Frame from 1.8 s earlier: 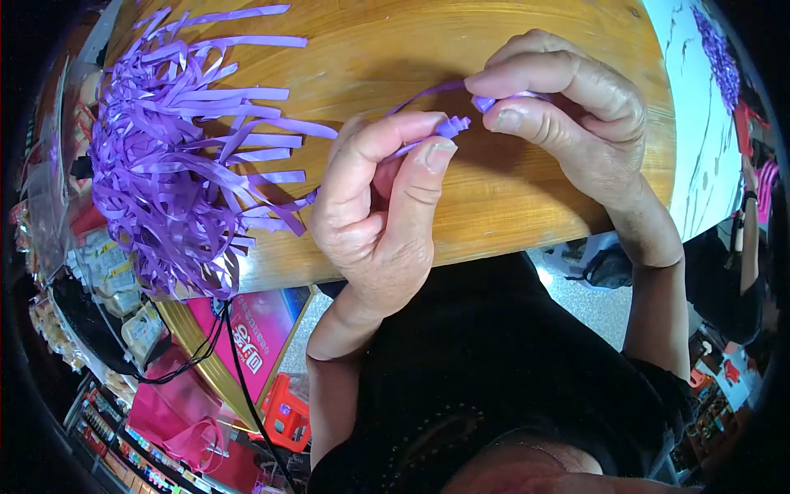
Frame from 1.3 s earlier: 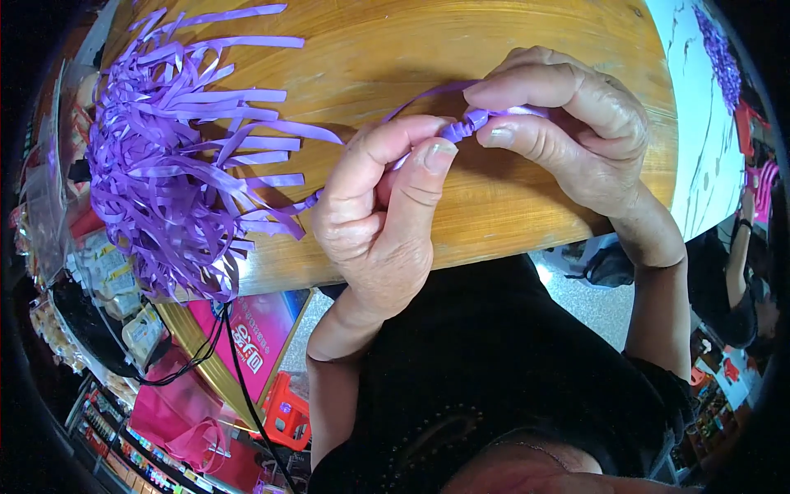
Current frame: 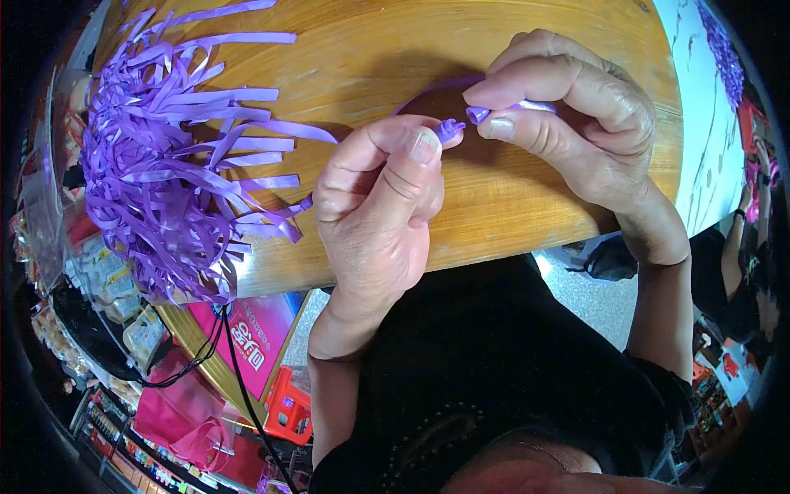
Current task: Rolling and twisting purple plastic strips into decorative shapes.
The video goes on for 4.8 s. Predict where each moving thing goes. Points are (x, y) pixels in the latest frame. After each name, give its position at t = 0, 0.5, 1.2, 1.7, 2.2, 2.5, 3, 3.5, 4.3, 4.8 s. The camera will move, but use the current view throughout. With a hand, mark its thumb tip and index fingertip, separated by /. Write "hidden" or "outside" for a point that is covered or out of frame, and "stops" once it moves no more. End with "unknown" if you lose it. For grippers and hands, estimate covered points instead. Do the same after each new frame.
purple ribbon with plastic clasp ends: (454, 126) (465, 132) (472, 146) (480, 159) (481, 168) (487, 167) (491, 188) (471, 144) (456, 147) (368, 110)
left hand: (421, 139)/(431, 125) (442, 153)/(439, 134) (468, 165)/(449, 139) (469, 171)/(457, 143) (476, 188)/(462, 155) (482, 186)/(464, 155) (479, 204)/(469, 175) (454, 167)/(438, 139) (454, 167)/(444, 139) (353, 139)/(339, 117)
right hand: (492, 133)/(476, 103) (490, 146)/(477, 115) (495, 157)/(484, 123) (506, 180)/(492, 146) (504, 189)/(488, 145) (509, 185)/(495, 138) (520, 202)/(507, 167) (498, 196)/(477, 111) (491, 183)/(467, 114) (453, 175)/(433, 136)

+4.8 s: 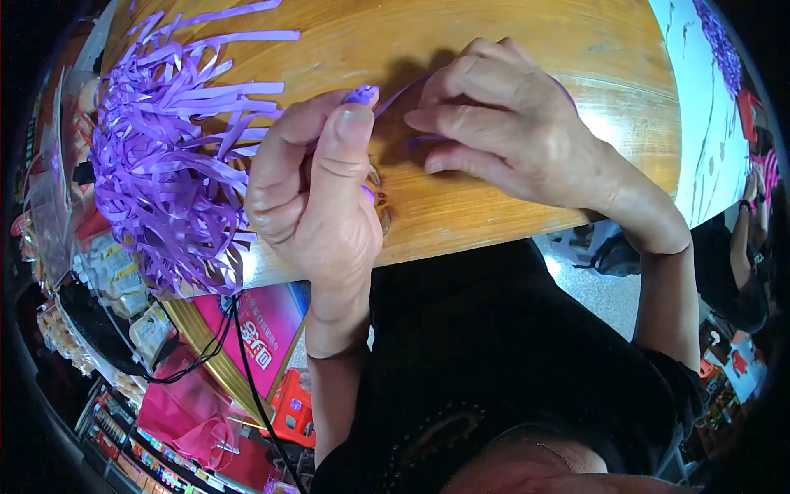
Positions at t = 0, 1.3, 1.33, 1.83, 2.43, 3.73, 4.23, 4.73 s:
purple ribbon with plastic clasp ends: (368, 96) (444, 129) (444, 129) (451, 135) (457, 141) (460, 144) (462, 130) (456, 118)
left hand: (354, 121)/(341, 101) (435, 147)/(421, 123) (436, 147)/(422, 123) (447, 153)/(428, 129) (451, 159)/(438, 132) (454, 161)/(435, 137) (461, 147)/(446, 127) (452, 138)/(433, 111)
right hand: (451, 159)/(430, 121) (475, 141)/(455, 110) (476, 141)/(455, 109) (478, 150)/(467, 123) (484, 148)/(464, 123) (488, 153)/(468, 129) (482, 148)/(464, 117) (480, 131)/(460, 100)

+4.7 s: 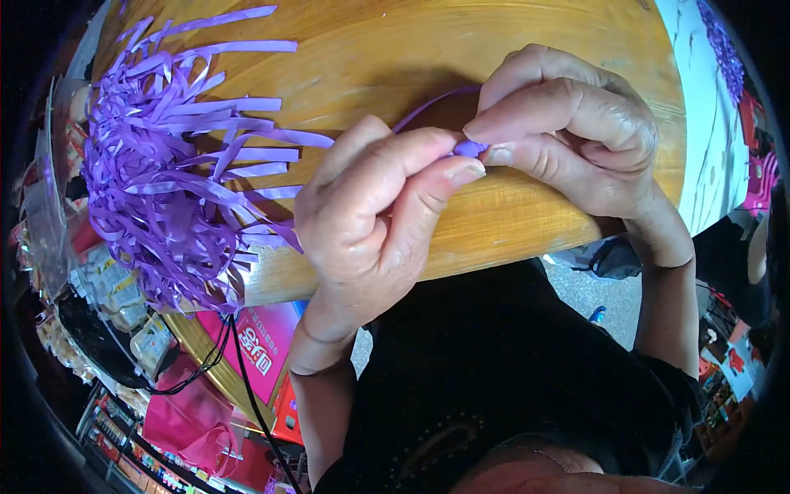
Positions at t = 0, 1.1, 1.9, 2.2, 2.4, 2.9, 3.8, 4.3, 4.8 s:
purple ribbon with plastic clasp ends: (469, 148) (479, 163) (474, 147) (478, 156) (476, 156) (467, 139) (470, 140) (483, 163) (491, 183)
left hand: (463, 166)/(444, 139) (430, 193)/(450, 150) (466, 167)/(454, 140) (468, 172)/(456, 143) (476, 178)/(469, 141) (464, 160)/(453, 133) (446, 156)/(443, 132) (475, 179)/(463, 152) (483, 195)/(478, 167)
right hand: (495, 163)/(476, 131) (501, 176)/(491, 151) (496, 152)/(475, 127) (498, 168)/(484, 141) (499, 166)/(490, 140) (496, 150)/(468, 120) (493, 153)/(482, 120) (497, 189)/(498, 145) (506, 215)/(503, 176)

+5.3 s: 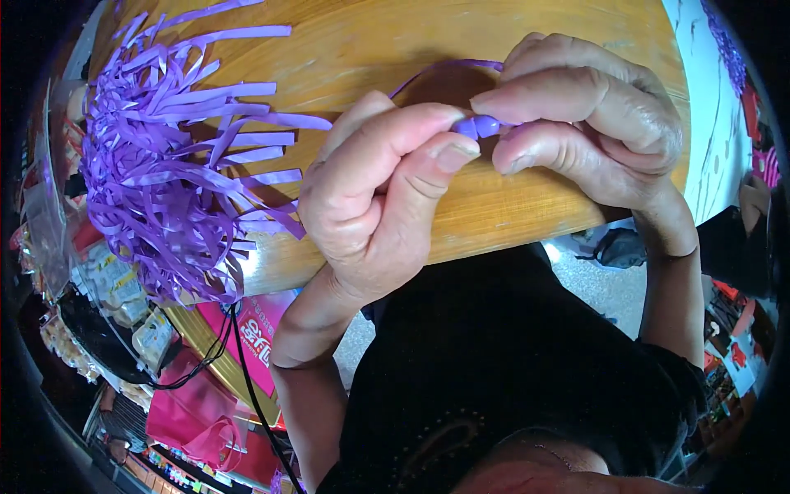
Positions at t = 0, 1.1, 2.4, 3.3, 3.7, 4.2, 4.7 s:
purple ribbon with plastic clasp ends: (476, 126) (508, 181) (458, 113) (640, 100) (724, 94) (687, 46) (703, 44)
left hand: (467, 149)/(456, 118) (494, 192)/(482, 164) (463, 137)/(448, 110) (526, 124)/(506, 35) (485, 104)/(486, 65) (521, 149)/(517, 124) (526, 178)/(526, 150)
right hand: (506, 171)/(476, 103) (533, 194)/(532, 154) (514, 179)/(471, 76) unknown

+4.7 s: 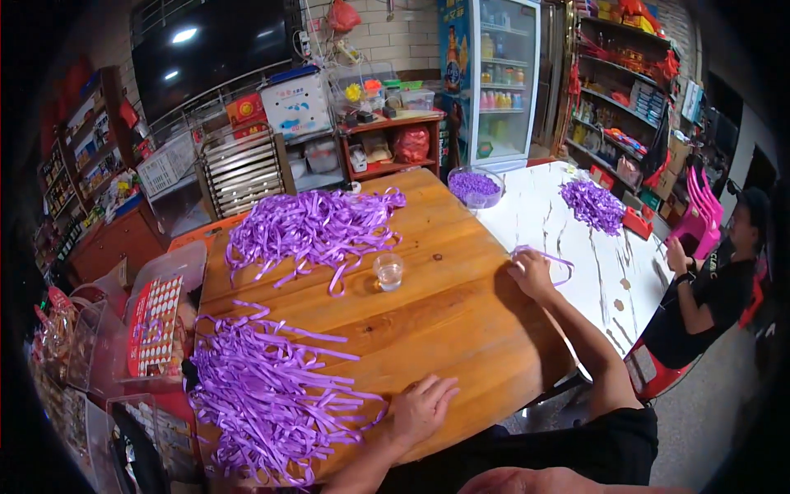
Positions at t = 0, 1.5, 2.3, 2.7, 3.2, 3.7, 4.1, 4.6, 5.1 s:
plain purple ribbon strip: hidden (288, 329) (290, 338) (366, 367) (389, 350) (432, 346) (418, 352) (395, 347) (374, 342)
left hand: (456, 392)/(453, 383) (398, 419)/(387, 420) (356, 421)/(337, 410) (369, 372)/(353, 355) (300, 376)/(292, 369) (436, 351)/(431, 345) (419, 350)/(416, 345) (392, 352)/(388, 351) (376, 341)/(372, 338)
right hand: (513, 269)/(516, 261) (235, 358)/(243, 349) (305, 322)/(289, 318) (376, 362)/(359, 348) (452, 327)/(443, 324) (446, 339)/(436, 330) (445, 314)/(440, 306) (387, 263)/(393, 253) (397, 259)/(392, 258)

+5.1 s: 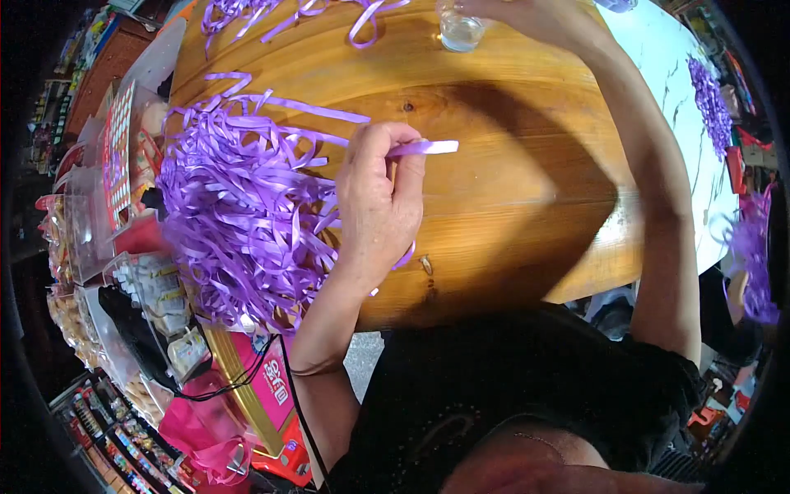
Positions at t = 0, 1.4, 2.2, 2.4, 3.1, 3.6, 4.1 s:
plain purple ribbon strip: (417, 148) (444, 187) (459, 158) (456, 145) (459, 219) (452, 165) (461, 165)
left hand: (421, 147)/(415, 140) (420, 157)/(420, 150) (449, 147)/(444, 129) (440, 142)/(440, 135) (448, 166)/(453, 158) (455, 169)/(453, 164) (463, 171)/(457, 159)
right hand: (494, 10)/(483, 5) (483, 203)/(466, 193) (485, 170)/(495, 160) (478, 160)/(488, 148) (491, 196)/(509, 186) (510, 171)/(522, 161) (489, 180)/(494, 165)

